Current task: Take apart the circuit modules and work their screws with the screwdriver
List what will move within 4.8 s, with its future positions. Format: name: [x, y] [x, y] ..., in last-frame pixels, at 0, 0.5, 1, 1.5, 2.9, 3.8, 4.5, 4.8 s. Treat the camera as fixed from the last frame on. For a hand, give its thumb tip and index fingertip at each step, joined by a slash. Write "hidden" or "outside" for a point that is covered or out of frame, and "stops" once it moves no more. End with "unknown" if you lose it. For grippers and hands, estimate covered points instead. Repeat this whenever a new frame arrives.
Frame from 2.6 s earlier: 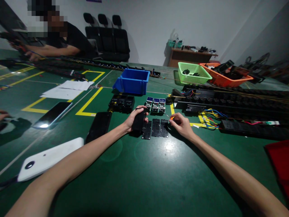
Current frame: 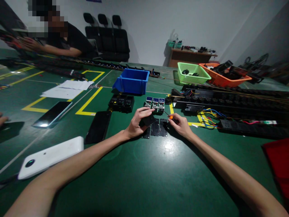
black rectangular module housing: [147, 120] [153, 122] [155, 124] [158, 122] [151, 116] [143, 113] stops
orange-handled screwdriver: [171, 118] [170, 120] [168, 120] [168, 120] [164, 121] [169, 117] [166, 119] [165, 119]
left hand: [152, 125]/[152, 115] [151, 134]/[154, 131] [153, 138]/[154, 134] [151, 134]/[157, 134] [154, 129]/[148, 102] [148, 117]/[145, 106] stops
right hand: [169, 120]/[168, 118] [166, 122]/[164, 122] [161, 122]/[162, 124] [162, 123]/[164, 124] [158, 126]/[158, 124] [170, 120]/[169, 117] [168, 123]/[165, 119] [168, 122]/[167, 119]

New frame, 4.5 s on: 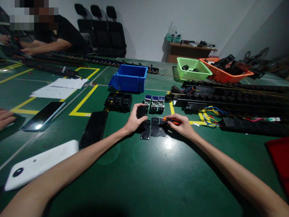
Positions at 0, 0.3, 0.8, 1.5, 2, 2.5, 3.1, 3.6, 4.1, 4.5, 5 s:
right hand: [169, 123]/[166, 119] [169, 122]/[167, 118] [169, 122]/[167, 118] [169, 121]/[169, 116] [171, 120]/[172, 116] [171, 119]/[171, 117] [171, 119]/[170, 115] [170, 121]/[169, 117] [172, 119]/[173, 114] [171, 119]/[172, 114] [172, 118]/[171, 115]

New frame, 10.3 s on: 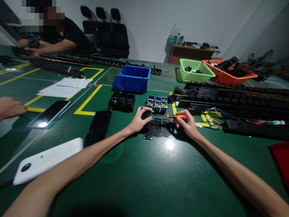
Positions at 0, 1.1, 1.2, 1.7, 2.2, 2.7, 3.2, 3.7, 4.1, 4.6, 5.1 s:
left hand: [151, 118]/[153, 113] [152, 117]/[150, 107] [151, 117]/[150, 108] [151, 117]/[150, 108] [152, 119]/[150, 108] [152, 119]/[150, 108] [151, 118]/[150, 108] [151, 118]/[150, 108] [151, 118]/[150, 108] [146, 116]/[148, 106] [149, 113]/[149, 105]

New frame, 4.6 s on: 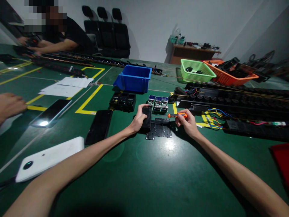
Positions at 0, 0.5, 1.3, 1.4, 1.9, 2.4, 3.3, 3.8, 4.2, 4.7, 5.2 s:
left hand: [147, 115]/[149, 106] [150, 113]/[149, 104] [146, 111]/[149, 105] [146, 111]/[149, 105] [147, 112]/[150, 106] [147, 112]/[151, 108] [148, 113]/[152, 109] stops
right hand: [179, 115]/[180, 115] [179, 114]/[180, 117] [178, 115]/[178, 120] [177, 116]/[177, 117] [178, 115]/[177, 119] [176, 117]/[178, 118] [177, 117]/[179, 119] [177, 117]/[178, 119] [176, 116]/[179, 121] [177, 115]/[177, 118] [177, 116]/[177, 118]

